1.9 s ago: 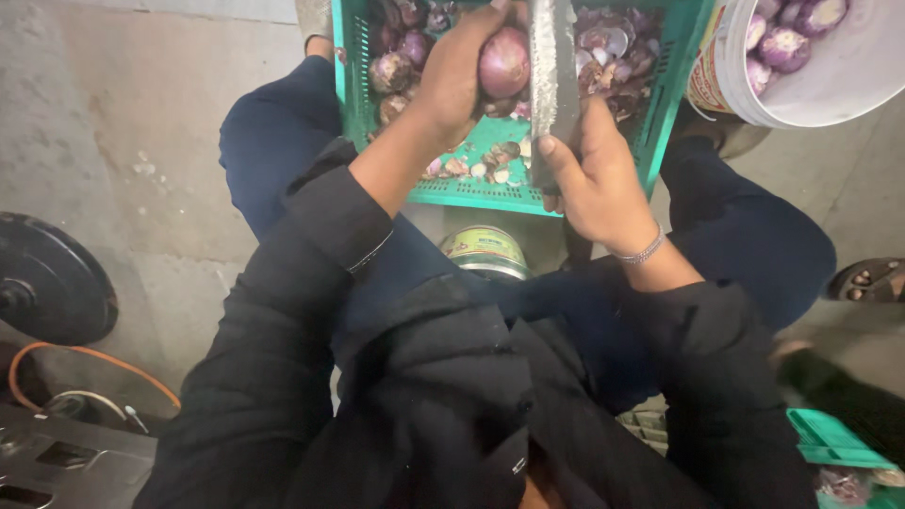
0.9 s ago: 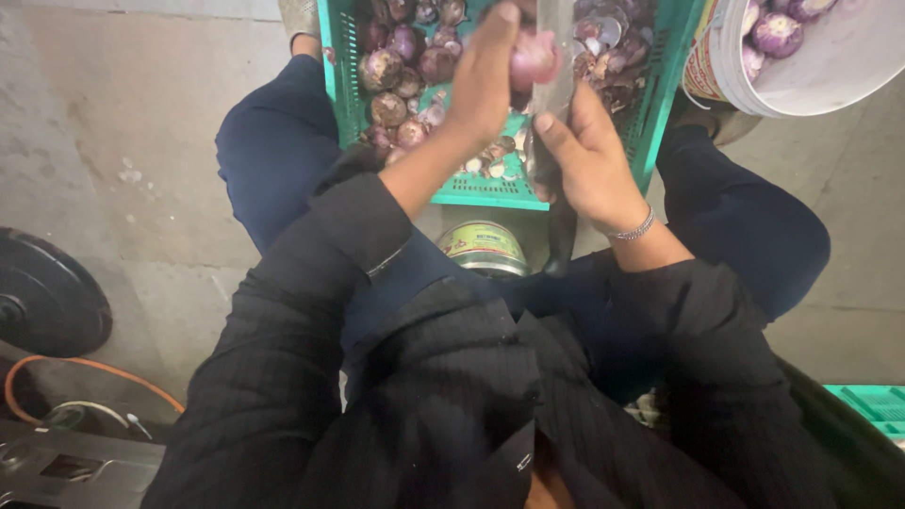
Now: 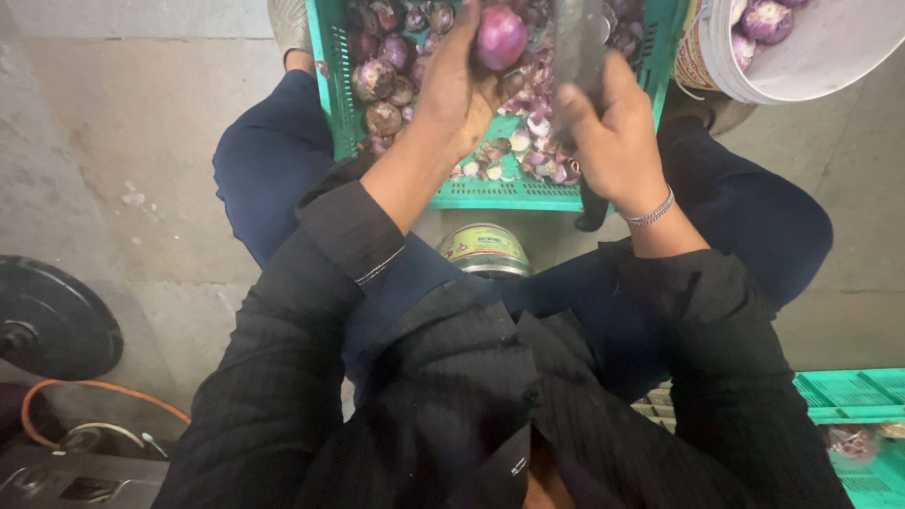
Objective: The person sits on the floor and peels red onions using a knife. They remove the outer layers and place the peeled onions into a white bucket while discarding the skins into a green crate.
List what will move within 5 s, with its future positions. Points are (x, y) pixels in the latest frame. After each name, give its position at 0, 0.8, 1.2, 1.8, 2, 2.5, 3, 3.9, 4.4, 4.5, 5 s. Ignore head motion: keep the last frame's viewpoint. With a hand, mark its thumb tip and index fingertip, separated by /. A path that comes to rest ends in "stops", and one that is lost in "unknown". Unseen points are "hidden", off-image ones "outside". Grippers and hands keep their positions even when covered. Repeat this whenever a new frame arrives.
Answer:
large black-handled knife: (580, 59) (542, 77) (542, 77) (534, 92) (540, 79) (582, 55) (592, 38) (600, 51) (594, 48) (589, 47) (582, 45)
small red onion: (501, 37) (485, 51) (494, 64) (511, 77) (519, 75) (552, 78) (538, 48) (537, 38) (542, 42) (540, 43) (524, 44)
left hand: (464, 8)/(501, 15) outside/(497, 19) (468, 10)/(510, 38) (474, 33)/(494, 39) (490, 43)/(513, 31) (537, 58)/(562, 43) (539, 52)/(529, 20) (511, 37)/(525, 17) (521, 47)/(534, 10) (520, 48)/(534, 8) (527, 65)/outside
right hand: (568, 91)/(565, 72) (546, 106)/(545, 97) (546, 105)/(540, 90) (531, 101)/(523, 101) (539, 93)/(529, 104) (568, 79)/(558, 84) (565, 76)/(594, 74) (581, 83)/(602, 67) (578, 83)/(609, 62) (575, 88)/(604, 66) (571, 89)/(603, 61)

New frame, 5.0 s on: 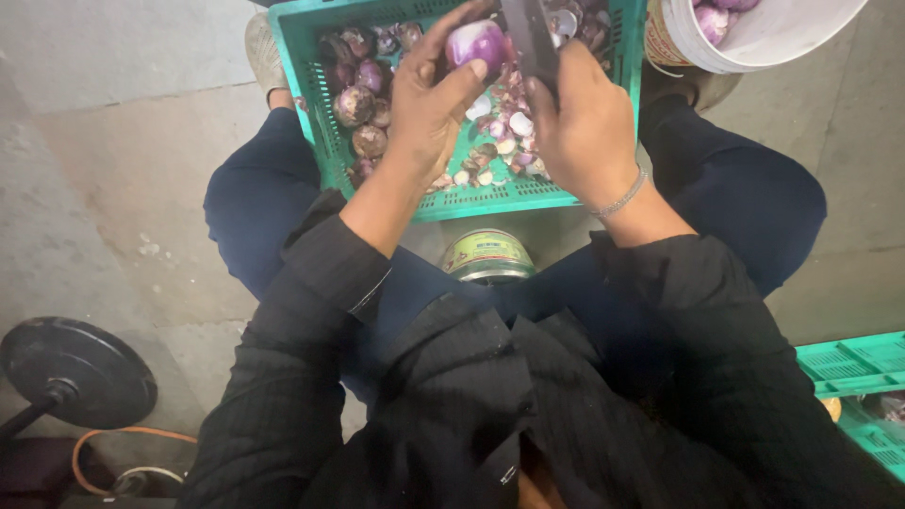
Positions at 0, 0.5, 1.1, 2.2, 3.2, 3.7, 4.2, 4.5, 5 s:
large black-handled knife: (532, 42) (508, 41) (529, 37) (510, 33) (503, 27) (538, 35) (398, 138) (439, 84) (429, 177)
small red onion: (477, 49) (465, 41) (475, 37) (466, 47) (459, 27) (460, 32) (587, 130) hidden hidden
left hand: (483, 70)/(474, 6) (482, 63)/outside (468, 59)/outside (494, 76)/(462, 4) (470, 64)/outside (435, 40)/(466, 7) (592, 121)/(589, 108) (575, 77)/(568, 71) (429, 116)/(407, 92)
right hand: (530, 86)/(554, 55) (520, 95)/(545, 65) (528, 87)/(552, 61) (525, 91)/(549, 63) (527, 95)/(551, 61) (538, 91)/(564, 61) (491, 194)/(507, 172) (525, 168)/(541, 148) (506, 208)/(516, 186)

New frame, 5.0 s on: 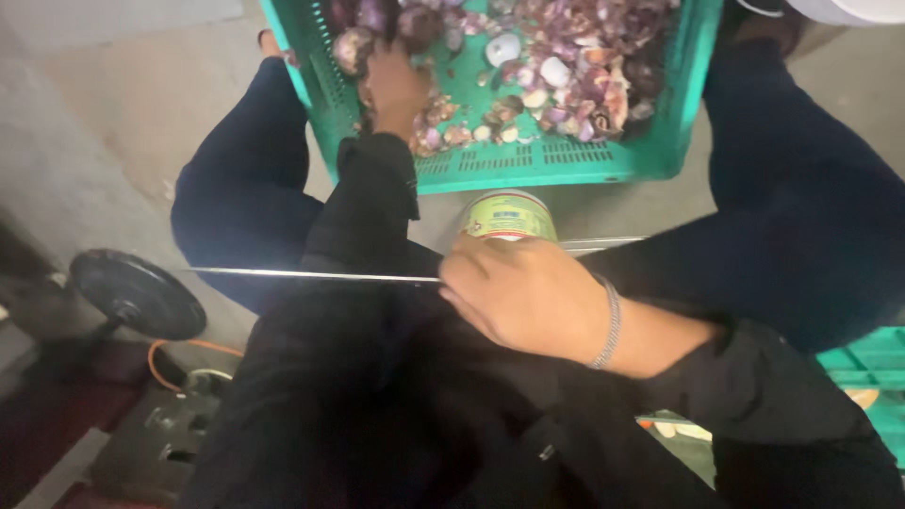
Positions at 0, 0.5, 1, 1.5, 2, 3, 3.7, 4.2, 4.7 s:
large black-handled knife: (346, 276) (372, 252) (378, 228) (520, 134) (492, 132) (487, 126) (515, 129) (527, 177) (528, 138)
large red onion: hidden hidden (395, 3) (425, 72) (434, 174) (407, 143) (429, 143) (401, 109) (425, 159)
left hand: (429, 63)/(400, 31) (382, 25)/(378, 11) (411, 4)/outside (372, 48)/(435, 16) (416, 154)/(471, 102) (347, 86)/(426, 72) (367, 89)/(443, 74) (324, 52)/(401, 32) (388, 121)/(443, 70)
right hand: (447, 300)/(457, 279) (456, 281)/(469, 259) (463, 263)/(469, 239) (474, 214)/(528, 150) (447, 218)/(484, 147) (439, 196)/(460, 123) (458, 190)/(479, 118) (494, 258)/(494, 154) (458, 188)/(492, 119)

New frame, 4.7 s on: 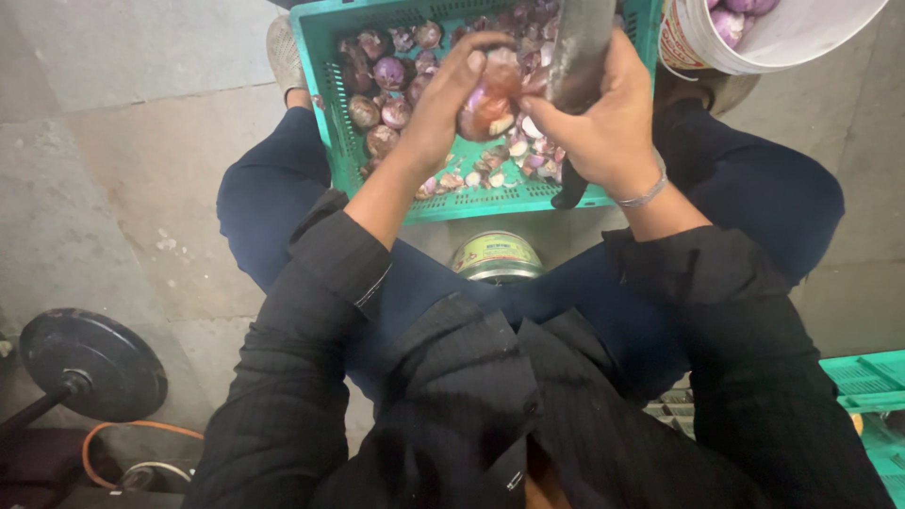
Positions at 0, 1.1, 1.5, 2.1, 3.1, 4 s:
large black-handled knife: (580, 57) (617, 47) (549, 64) (511, 80) (497, 90) (525, 95)
large red onion: (486, 105) (468, 70) (469, 76) (453, 77) (467, 82) (478, 67)
left hand: (473, 59)/(504, 43) (428, 30)/(474, 35) (428, 28)/(485, 39) (417, 29)/(478, 31) (426, 49)/(468, 35) (426, 50)/(469, 20)
right hand: (522, 106)/(555, 46) (552, 81)/(598, 30) (497, 126)/(539, 63) (521, 121)/(515, 101) (494, 114)/(487, 117) (543, 88)/(523, 123)

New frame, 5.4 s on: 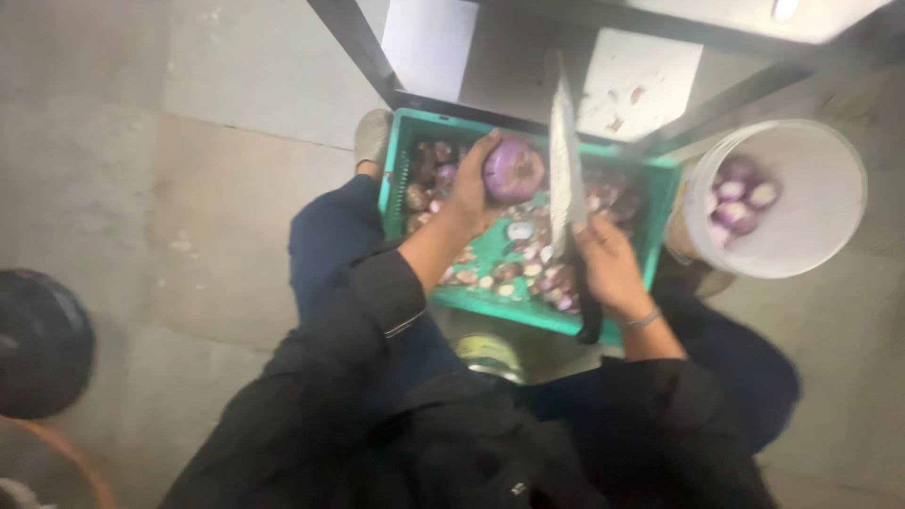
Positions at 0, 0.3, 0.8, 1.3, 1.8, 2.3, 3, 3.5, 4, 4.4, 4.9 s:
large black-handled knife: (567, 184) (553, 185) (568, 190) (565, 196) (523, 222) (565, 208) (607, 192) (596, 189) (616, 188) (616, 191) (583, 187)
large red onion: (512, 170) (507, 171) (529, 189) (542, 202) (505, 153) (547, 182) (551, 180) (559, 181) (568, 188) (564, 194) (566, 205)
left hand: (491, 132)/(523, 143) (489, 128)/(525, 145) (507, 139)/(541, 161) (521, 165)/(550, 166) (468, 131)/(511, 135) (527, 172)/(540, 146) (523, 157)/(558, 152) (534, 163)/(570, 169) (555, 181)/(579, 179) (575, 229)/(569, 164) (576, 227)/(570, 171)
right hand: (571, 228)/(556, 224) (564, 230)/(551, 214) (562, 223)/(549, 226) (564, 214)/(548, 219) (532, 243)/(522, 255) (585, 221)/(551, 243) (600, 219)/(603, 219) (587, 220)/(594, 208) (599, 217)/(604, 204) (601, 226)/(610, 210) (592, 229)/(601, 214)

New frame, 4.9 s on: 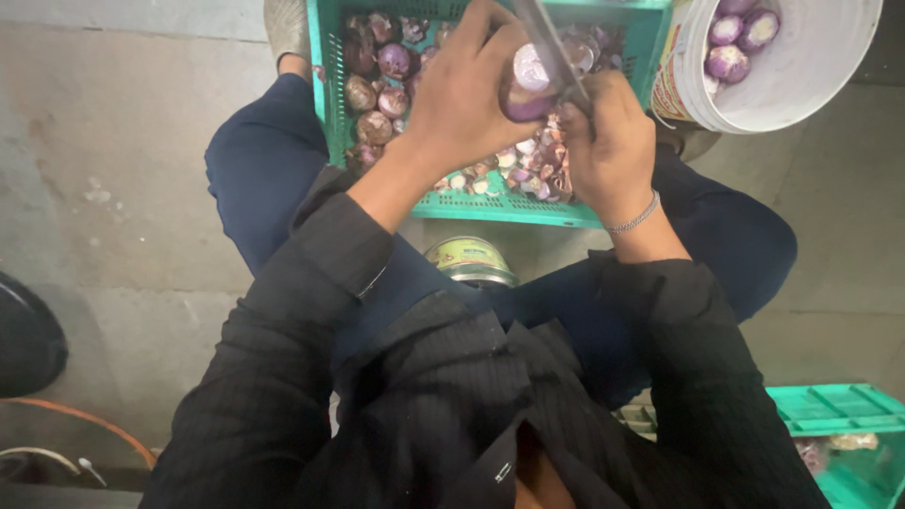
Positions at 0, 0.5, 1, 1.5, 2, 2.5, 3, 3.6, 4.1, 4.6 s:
large black-handled knife: (552, 49) (600, 52) (591, 55) (588, 58) (593, 59) (630, 73) (614, 78) (651, 75) (621, 72) (601, 85)
large red onion: (533, 79) (526, 69) (522, 66) (519, 66) (521, 70) (531, 89) (530, 90) (525, 83) (520, 66) (523, 67)
left hand: (548, 107)/(534, 28) (539, 103)/(532, 14) (535, 111)/(526, 18) (535, 110)/(522, 14) (538, 114)/(529, 19) (536, 137)/(543, 40) (535, 131)/(543, 52) (529, 123)/(522, 39) (518, 93)/(514, 21) (523, 103)/(515, 24)
right hand: (568, 106)/(579, 84) (587, 87)/(595, 85) (584, 92)/(597, 89) (588, 95)/(600, 91) (589, 94)/(610, 95) (581, 95)/(626, 64) (563, 97)/(606, 79) (608, 80)/(669, 47) (589, 85)/(608, 70) (564, 110)/(605, 84)

